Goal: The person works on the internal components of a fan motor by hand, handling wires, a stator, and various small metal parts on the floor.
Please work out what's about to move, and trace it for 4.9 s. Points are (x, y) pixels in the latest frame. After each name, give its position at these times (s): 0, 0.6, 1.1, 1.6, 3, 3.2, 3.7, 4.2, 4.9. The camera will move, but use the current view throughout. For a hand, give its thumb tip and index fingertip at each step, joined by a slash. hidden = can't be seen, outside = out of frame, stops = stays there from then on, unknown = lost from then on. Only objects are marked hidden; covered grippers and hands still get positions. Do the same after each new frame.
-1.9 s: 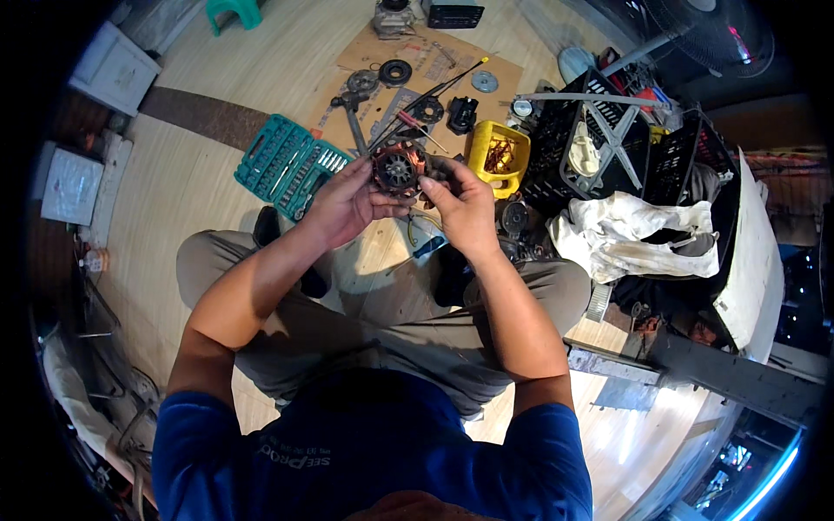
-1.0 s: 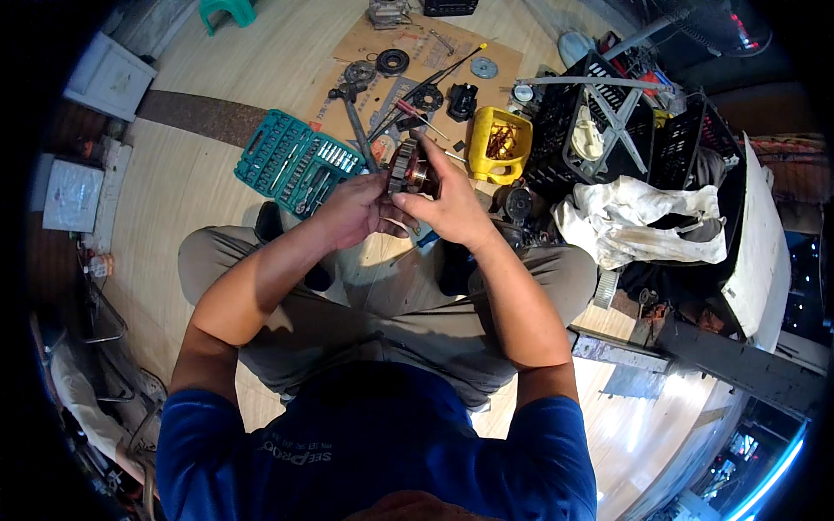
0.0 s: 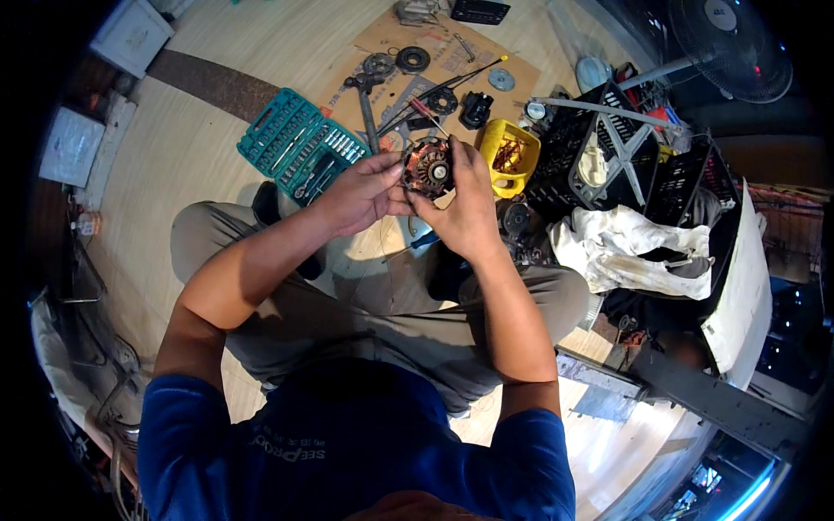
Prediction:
copper-wound fan motor stator: (429, 167) (428, 170) (427, 171) (421, 173) (410, 173) (410, 174) (412, 178) (420, 174) (402, 162)
left hand: (395, 165)/(416, 162) (408, 174)/(420, 155) (404, 179)/(413, 150) (405, 178)/(407, 156) (403, 189)/(403, 158) (409, 188)/(405, 161) (400, 186)/(401, 162) (401, 173)/(406, 152) (384, 155)/(387, 143)
right hand: (419, 197)/(459, 140) (422, 202)/(456, 141) (418, 202)/(455, 142) (410, 207)/(451, 147) (428, 188)/(432, 171) (426, 188)/(431, 173) (425, 189)/(430, 172) (446, 180)/(452, 160) (464, 181)/(465, 189)

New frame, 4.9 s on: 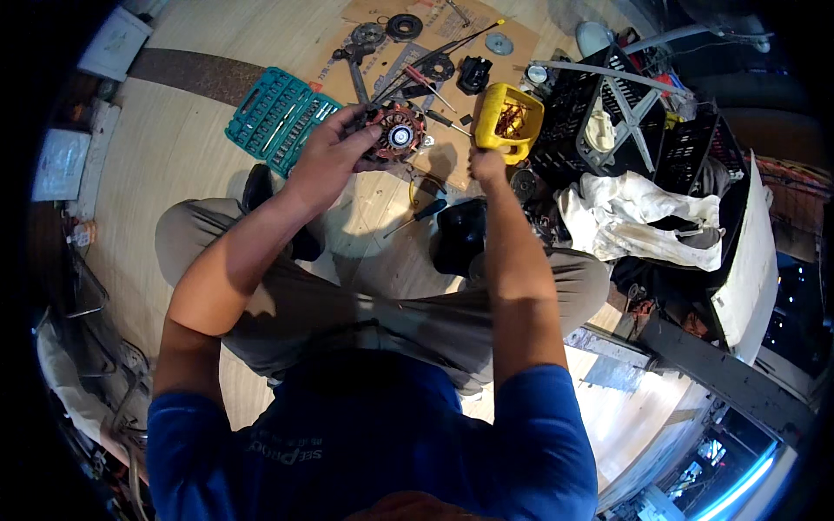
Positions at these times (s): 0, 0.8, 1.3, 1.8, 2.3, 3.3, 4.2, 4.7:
copper-wound fan motor stator: (395, 133) (381, 141) (396, 129) (395, 136) (392, 137) (381, 133) (380, 127) (379, 126)
yellow-handled pliers: (420, 181) (443, 150) (456, 133) (433, 126) (428, 132) (422, 138) (448, 123) (421, 186)
left hand: (375, 126)/(378, 114) (361, 142)/(365, 126) (377, 134)/(379, 109) (376, 132)/(387, 114) (381, 141)/(382, 117) (380, 144)/(377, 116) (369, 134)/(366, 113) (354, 126)/(363, 107)
right hand: (463, 149)/(464, 157) (412, 190)/(418, 192) (467, 128)/(452, 121) (481, 148)/(484, 104) (463, 159)/(460, 116) (447, 161)/(452, 122) (442, 124)/(454, 110) (417, 187)/(434, 186)

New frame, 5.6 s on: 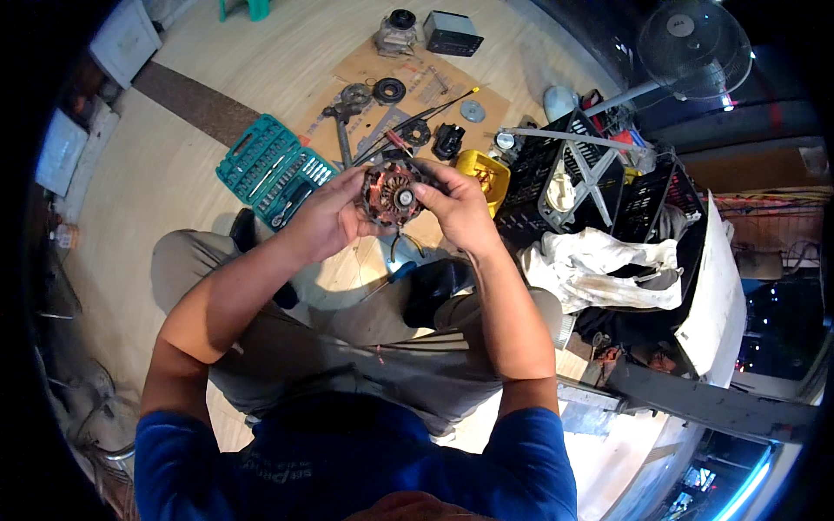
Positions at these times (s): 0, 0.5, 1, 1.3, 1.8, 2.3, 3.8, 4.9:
copper-wound fan motor stator: (395, 193) (386, 197) (389, 208) (386, 210) (383, 198) (354, 171) (372, 186) (324, 154)
left hand: (357, 171)/(386, 167) (356, 174)/(395, 184) (372, 195)/(395, 180) (372, 200)/(394, 185) (369, 190)/(384, 168) (330, 150)/(366, 146) (353, 174)/(381, 165) (328, 148)/(325, 140)
right hand: (412, 190)/(409, 163) (416, 193)/(417, 171) (409, 209)/(411, 199) (408, 213)/(412, 203) (401, 222)/(407, 206) (419, 250)/(419, 237) (403, 207)/(394, 209) (481, 240)/(482, 230)

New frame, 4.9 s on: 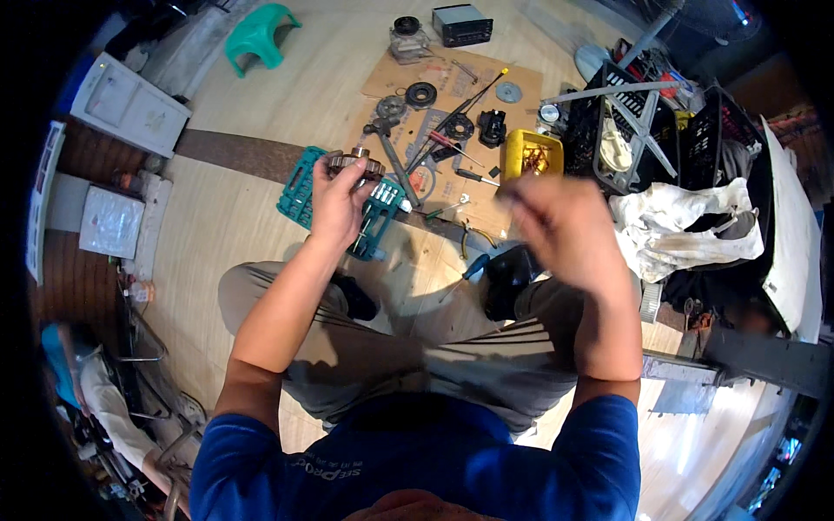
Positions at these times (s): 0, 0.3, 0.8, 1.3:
copper-wound fan motor stator: (354, 165) (332, 156) (349, 151) (350, 149)
left hand: (356, 159)/(353, 153) (308, 148)/(334, 149) (340, 153)/(337, 138) (353, 151)/(343, 133)
right hand: (512, 208)/(512, 198) (535, 214)/(539, 211) (609, 239)/(613, 225) (586, 360)/(592, 353)

